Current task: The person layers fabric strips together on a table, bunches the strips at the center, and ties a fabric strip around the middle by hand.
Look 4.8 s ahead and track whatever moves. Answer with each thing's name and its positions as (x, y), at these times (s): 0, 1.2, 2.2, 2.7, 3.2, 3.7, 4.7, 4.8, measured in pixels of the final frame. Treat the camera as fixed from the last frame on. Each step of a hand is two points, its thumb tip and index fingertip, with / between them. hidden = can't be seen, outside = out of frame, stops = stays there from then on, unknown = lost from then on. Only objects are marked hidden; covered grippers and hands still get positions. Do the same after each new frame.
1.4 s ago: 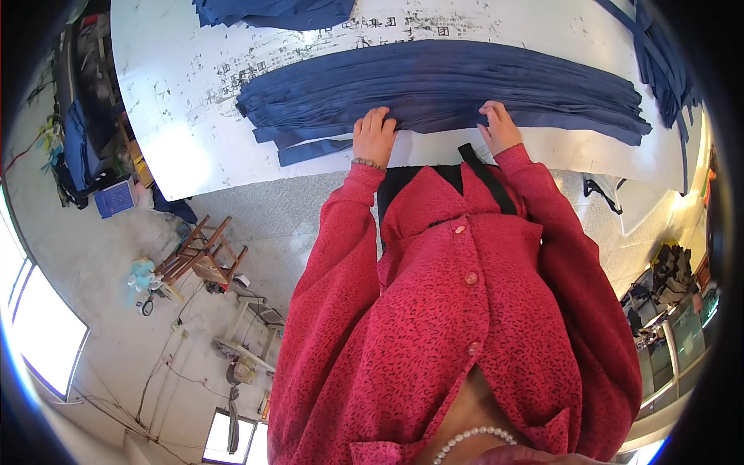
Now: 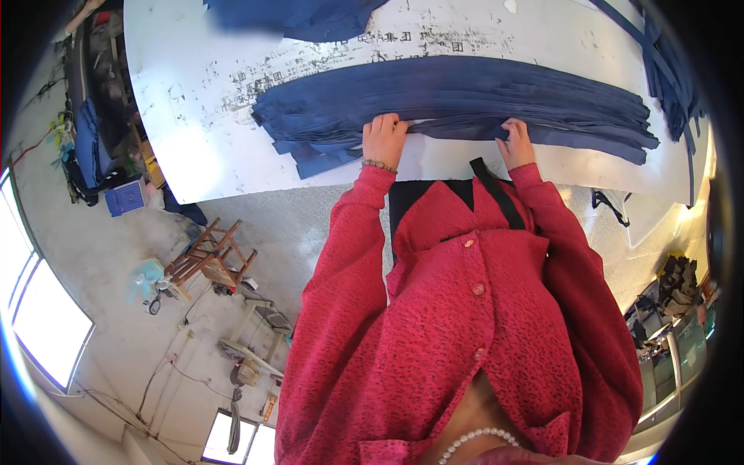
left hand: (403, 137)/(403, 127) (402, 137)/(403, 127) (402, 137)/(404, 129) (400, 130)/(399, 121) (400, 141)/(403, 125) (401, 132)/(398, 109) (399, 124)/(398, 115) (399, 127)/(398, 117)

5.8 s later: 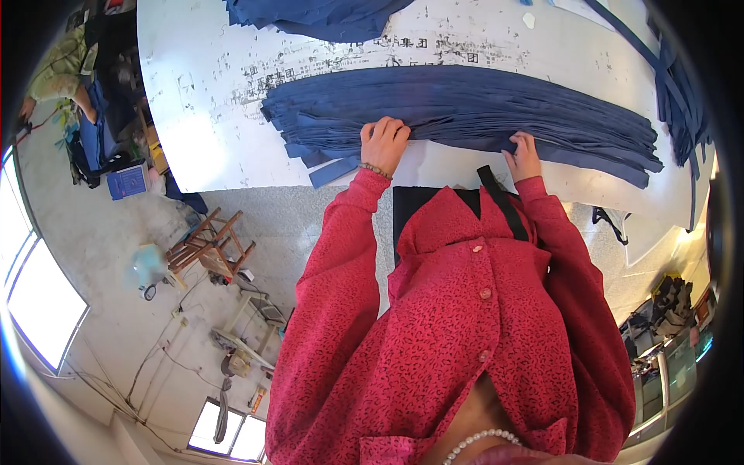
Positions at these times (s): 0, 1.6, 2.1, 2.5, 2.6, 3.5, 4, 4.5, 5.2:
left hand: (403, 139)/(407, 129) (405, 136)/(403, 125) (404, 141)/(405, 128) (404, 136)/(400, 107) (404, 135)/(400, 108) (402, 135)/(405, 125) (402, 138)/(405, 130) (401, 117)/(397, 106) (400, 109)/(397, 103)
right hand: (505, 152)/(512, 140) (505, 152)/(512, 140) (505, 151)/(512, 139) (505, 151)/(513, 139) (505, 151)/(513, 139) (496, 154)/(502, 139) (430, 143)/(422, 123) (428, 128)/(422, 118) (428, 127)/(425, 122)

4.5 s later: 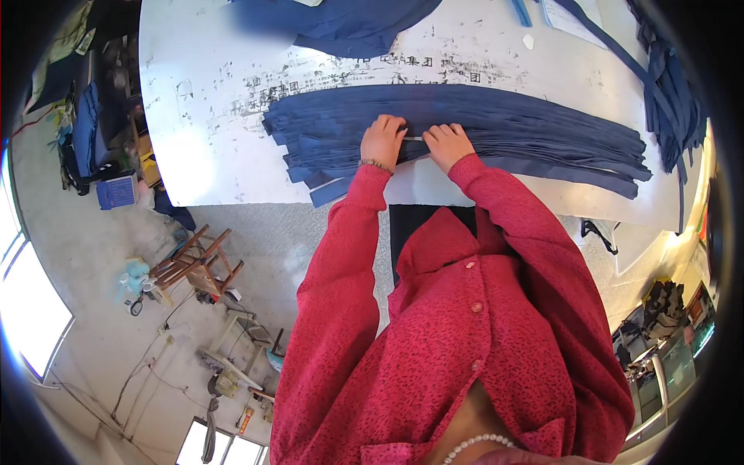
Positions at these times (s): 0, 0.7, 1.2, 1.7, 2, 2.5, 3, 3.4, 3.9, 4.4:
left hand: (406, 134)/(404, 124) (406, 127)/(403, 120) (401, 126)/(400, 121) (402, 118)/(399, 110) (399, 123)/(399, 116) (399, 131)/(396, 125) (407, 112)/(406, 103) (404, 118)/(403, 112) (402, 108)/(399, 99) (402, 127)/(400, 122)

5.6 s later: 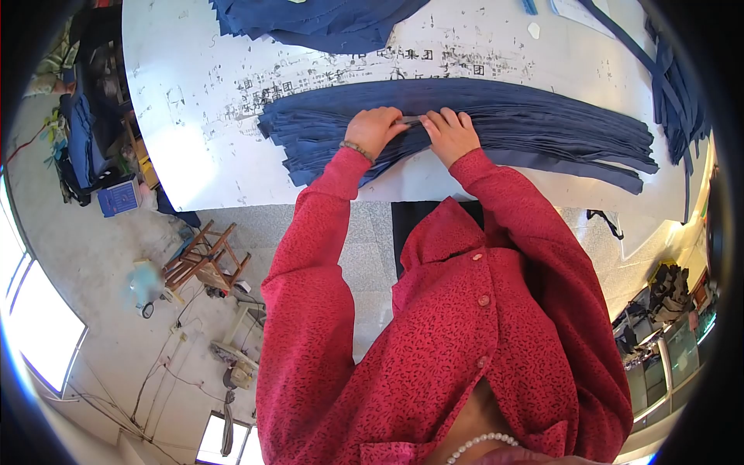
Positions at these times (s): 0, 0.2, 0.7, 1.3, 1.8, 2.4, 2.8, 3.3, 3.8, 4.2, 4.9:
left hand: (401, 125)/(399, 119) (398, 108)/(394, 101) (394, 120)/(393, 116) (394, 101)/(390, 96) (394, 116)/(395, 110) (389, 102)/(385, 95) (390, 114)/(391, 107) (395, 94)/(390, 85) (394, 106)/(393, 98) (392, 89)/(387, 81) (392, 105)/(391, 99)

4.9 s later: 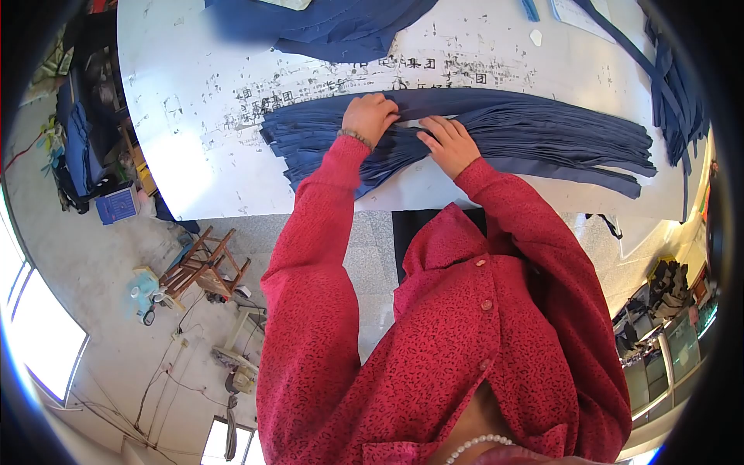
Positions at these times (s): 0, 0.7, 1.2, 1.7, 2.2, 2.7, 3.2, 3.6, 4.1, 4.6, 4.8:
bundle of navy fabric strips: (449, 131) (449, 131) (449, 130) (447, 131) (448, 129) (477, 131) (483, 108) (482, 99) (499, 91) (490, 91) (490, 91)
single long navy fabric strip: (648, 69) (648, 69) (648, 69) (648, 69) (648, 69) (648, 69) (648, 69) (648, 69) (648, 69) (648, 69) (617, 46)
left hand: (395, 116)/(393, 110) (396, 102)/(392, 94) (400, 125)/(400, 123) (393, 97)/(389, 91) (406, 141)/(400, 120) (412, 152)/(411, 124) (400, 127)/(398, 100) (390, 123)/(388, 94) (386, 124)/(386, 92) (458, 164)/(458, 130) (470, 199)/(466, 170)
right hand: (433, 142)/(420, 133) (433, 141)/(419, 133) (432, 139)/(423, 128) (433, 142)/(421, 132) (436, 142)/(425, 121) (504, 195)/(506, 183) (569, 136)/(579, 135) (579, 145)/(582, 130) (609, 123)/(608, 114) (626, 59)/(631, 56) (602, 16)/(604, 3)

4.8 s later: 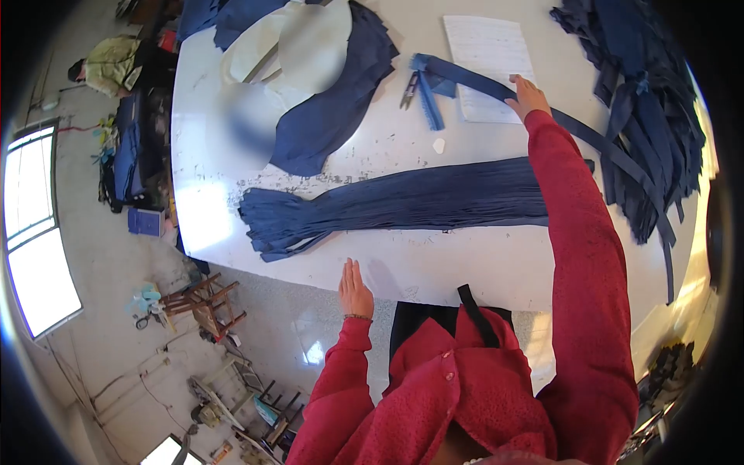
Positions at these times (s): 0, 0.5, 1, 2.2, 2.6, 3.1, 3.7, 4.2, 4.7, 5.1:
single long navy fabric strip: (572, 124) (507, 126) (411, 273) (420, 314) (430, 298) (430, 284) (410, 330) (404, 326) (412, 320) (424, 313)
left hand: (359, 285)/(351, 261) (443, 260)/(449, 243) (264, 264)/(275, 255) (328, 320)/(327, 311) (388, 352)/(387, 326) (373, 327)/(372, 320) outside outside/(232, 464) (341, 346)/(340, 343) (354, 355)/(351, 350)
right hand: (513, 99)/(514, 82) (488, 178)/(491, 164) (457, 320)/(460, 312) (402, 369)/(407, 364) (392, 353)/(398, 350) (409, 318)/(409, 305) (369, 371)/(378, 381) (352, 374)/(361, 383) (357, 368)/(356, 359) (370, 358)/(370, 355)

